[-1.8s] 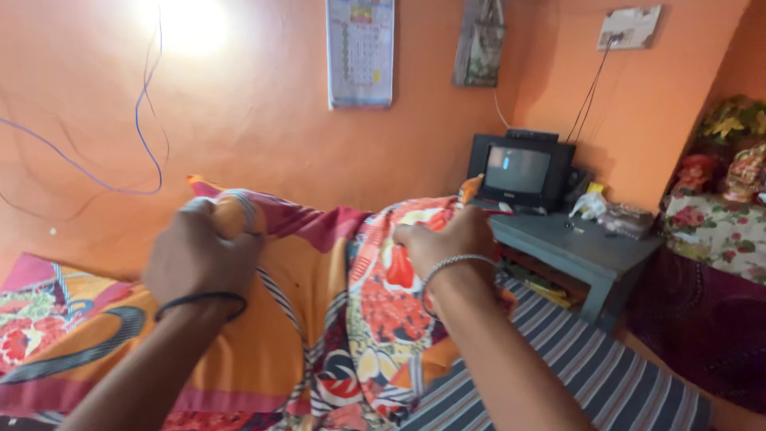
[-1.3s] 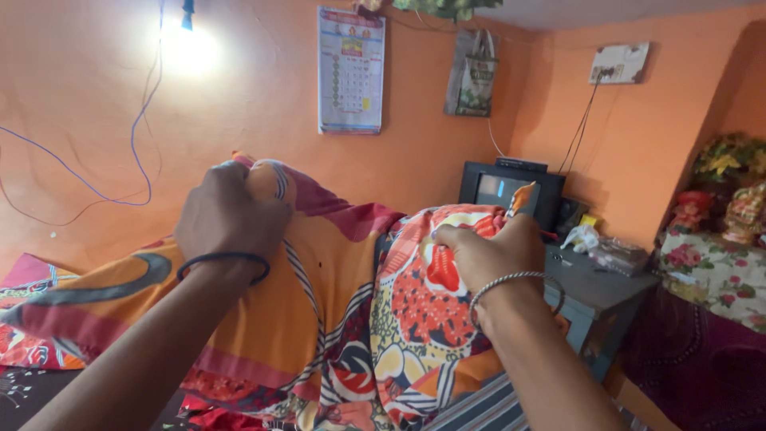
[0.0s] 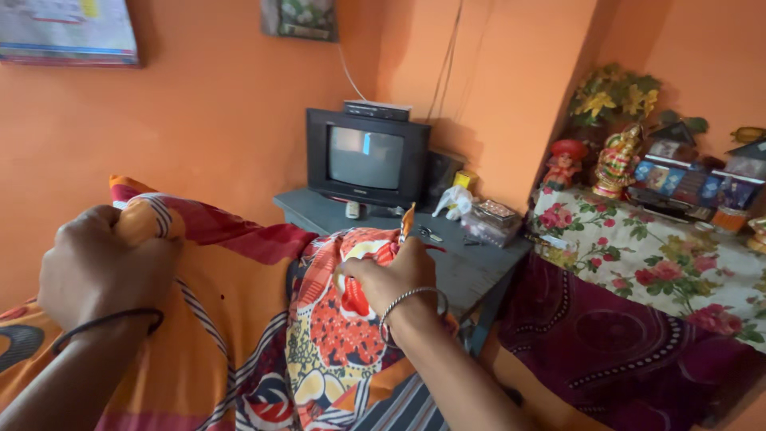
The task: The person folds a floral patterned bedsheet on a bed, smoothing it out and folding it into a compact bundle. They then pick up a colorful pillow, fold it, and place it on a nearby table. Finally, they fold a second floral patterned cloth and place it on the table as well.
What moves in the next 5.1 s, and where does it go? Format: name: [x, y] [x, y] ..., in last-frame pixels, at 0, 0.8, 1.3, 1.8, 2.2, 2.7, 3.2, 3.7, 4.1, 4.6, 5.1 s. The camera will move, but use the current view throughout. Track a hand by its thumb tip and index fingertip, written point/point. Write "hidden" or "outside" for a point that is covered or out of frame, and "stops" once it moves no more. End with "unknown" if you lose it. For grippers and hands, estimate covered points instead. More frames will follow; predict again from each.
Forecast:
orange floral pillow: [245, 329] [431, 249] [458, 259] [458, 274] [459, 271] stops
left hand: [171, 238]/[132, 228] [362, 219]/[357, 215] [397, 240]/[396, 234] [401, 247]/[382, 244] [420, 258]/[396, 236] [442, 278]/[435, 257] [416, 257]/[413, 231] [323, 290]/[319, 252] [157, 393]/[134, 339] outside unknown
right hand: [343, 267]/[392, 255] [479, 243]/[492, 234] [504, 268]/[523, 258] [497, 277]/[530, 278] [444, 281]/[459, 261] [444, 281]/[458, 261] [428, 290]/[435, 253] [368, 310]/[373, 259] [227, 409]/[231, 330] outside outside

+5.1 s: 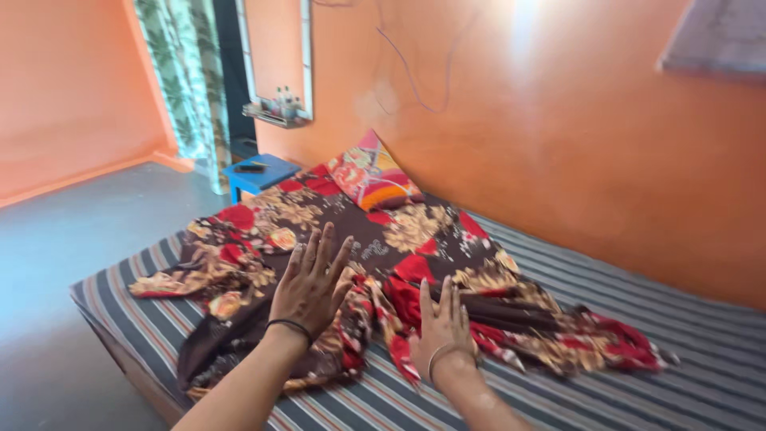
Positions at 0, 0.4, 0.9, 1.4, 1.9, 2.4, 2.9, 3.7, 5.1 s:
left hand: [350, 288]/[349, 241] [226, 226]/[235, 186] [180, 189]/[199, 159] [183, 163]/[199, 137] [169, 141]/[183, 116] [176, 117]/[184, 94] [228, 114]/[237, 92] [316, 126]/[330, 113] [377, 204]/[386, 202]
right hand: [412, 343]/[430, 281] [286, 304]/[297, 249] [226, 251]/[243, 210] [210, 209]/[228, 178] [197, 186]/[220, 155] [209, 165]/[228, 138] [252, 156]/[272, 135] [295, 151]/[317, 140] [355, 215]/[378, 211]

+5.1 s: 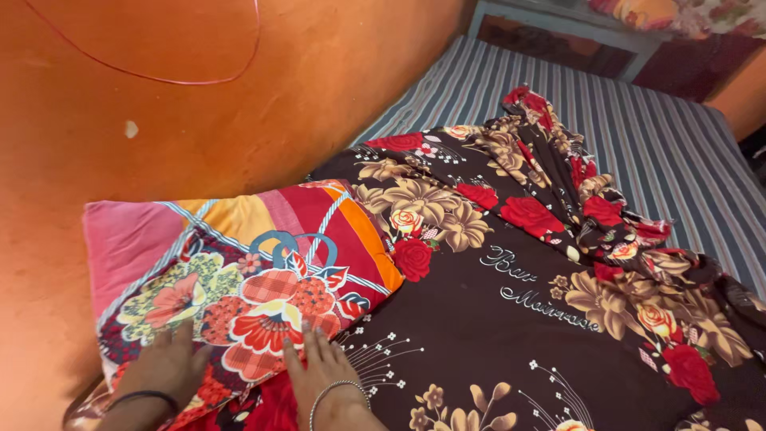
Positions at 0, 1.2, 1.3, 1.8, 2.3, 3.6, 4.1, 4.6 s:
pink-cornered floral pillow: [239, 281] [231, 296] [237, 288] [269, 225] [380, 275] hidden hidden hidden
left hand: [207, 353]/[190, 328] [179, 336]/[158, 345] [192, 327]/[170, 329] [328, 219]/[284, 213] [472, 257]/[388, 273] unknown
right hand: [301, 414]/[293, 341] [221, 406]/[256, 323] [210, 392]/[266, 319] [384, 288]/[432, 263] [482, 325]/[458, 303] unknown

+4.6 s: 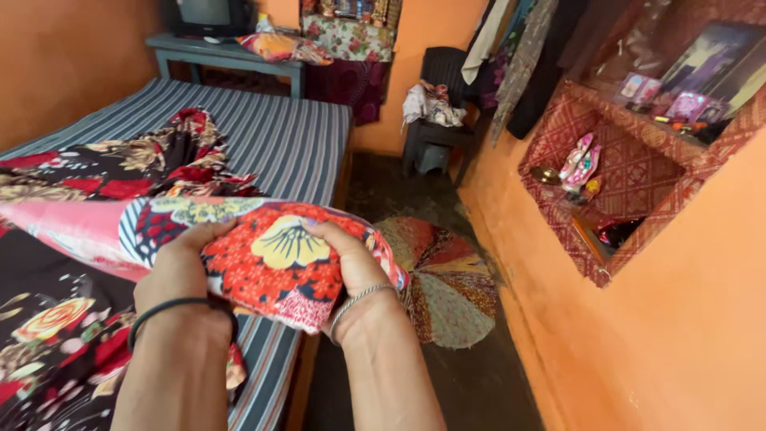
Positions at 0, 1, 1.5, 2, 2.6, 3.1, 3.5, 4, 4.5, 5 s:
pink-cornered floral pillow: [221, 245] [328, 159] [327, 137] [287, 148] [277, 167] [288, 170] [282, 157] [265, 113] [290, 87] [307, 70]
left hand: [229, 200]/[234, 206] [329, 122]/[326, 131] [322, 102]/[318, 111] [279, 115]/[275, 126] [276, 140]/[274, 153] [283, 141]/[281, 155] [271, 134]/[270, 148] [251, 96]/[250, 109] [283, 77]/[285, 88] [302, 59]/[303, 67]
right hand: [309, 221]/[296, 225] [383, 146]/[374, 153] [374, 118]/[365, 124] [330, 123]/[319, 133] [315, 143]/[305, 153] [317, 141]/[307, 158] [298, 121]/[287, 138] [292, 89]/[282, 99] [311, 70]/[298, 74] [323, 56]/[311, 62]

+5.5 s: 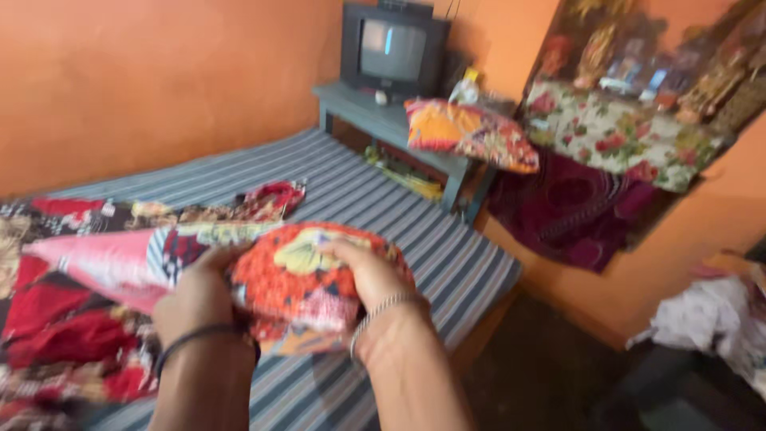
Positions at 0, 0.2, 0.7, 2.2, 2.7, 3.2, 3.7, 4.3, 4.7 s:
pink-cornered floral pillow: [233, 273] [260, 209] [308, 162] [335, 123] [365, 103] [422, 37] [452, 21] [457, 95] [451, 111]
left hand: [241, 238]/[233, 257] [267, 199]/[257, 216] [299, 154]/[297, 171] [310, 124]/[307, 134] [352, 105]/[348, 110] [384, 51]/[377, 51] [417, 41]/[415, 36] [443, 116]/[442, 115] [419, 116]/[415, 120]
right hand: [319, 238]/[306, 234] [339, 204]/[330, 203] [360, 153]/[351, 156] [364, 117]/[346, 122] [369, 112]/[355, 123] [399, 42]/[386, 45] [467, 20]/[463, 5] [480, 108]/[473, 110] [458, 133]/[456, 138]

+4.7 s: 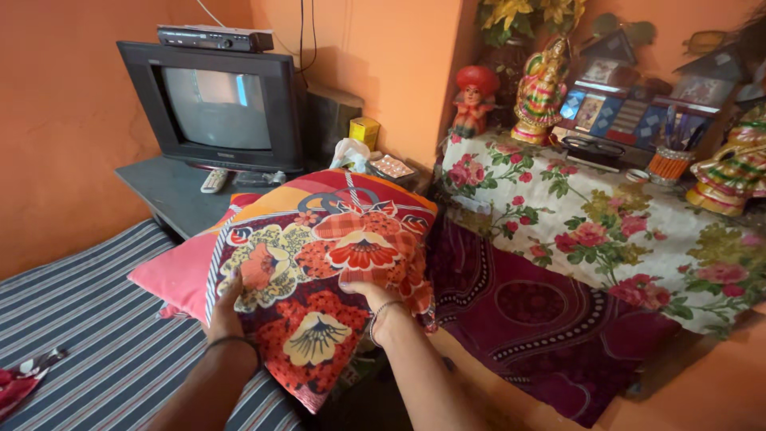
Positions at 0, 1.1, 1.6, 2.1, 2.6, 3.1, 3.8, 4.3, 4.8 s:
pink-cornered floral pillow: [311, 263] [304, 262] [292, 285] [292, 285] [292, 285] [292, 285] hidden hidden hidden
left hand: [245, 282]/[247, 281] [247, 309]/[207, 273] [185, 333]/[134, 272] outside outside unknown
right hand: [341, 286]/[349, 282] [296, 333]/[290, 274] [229, 323]/[218, 257] outside outside unknown

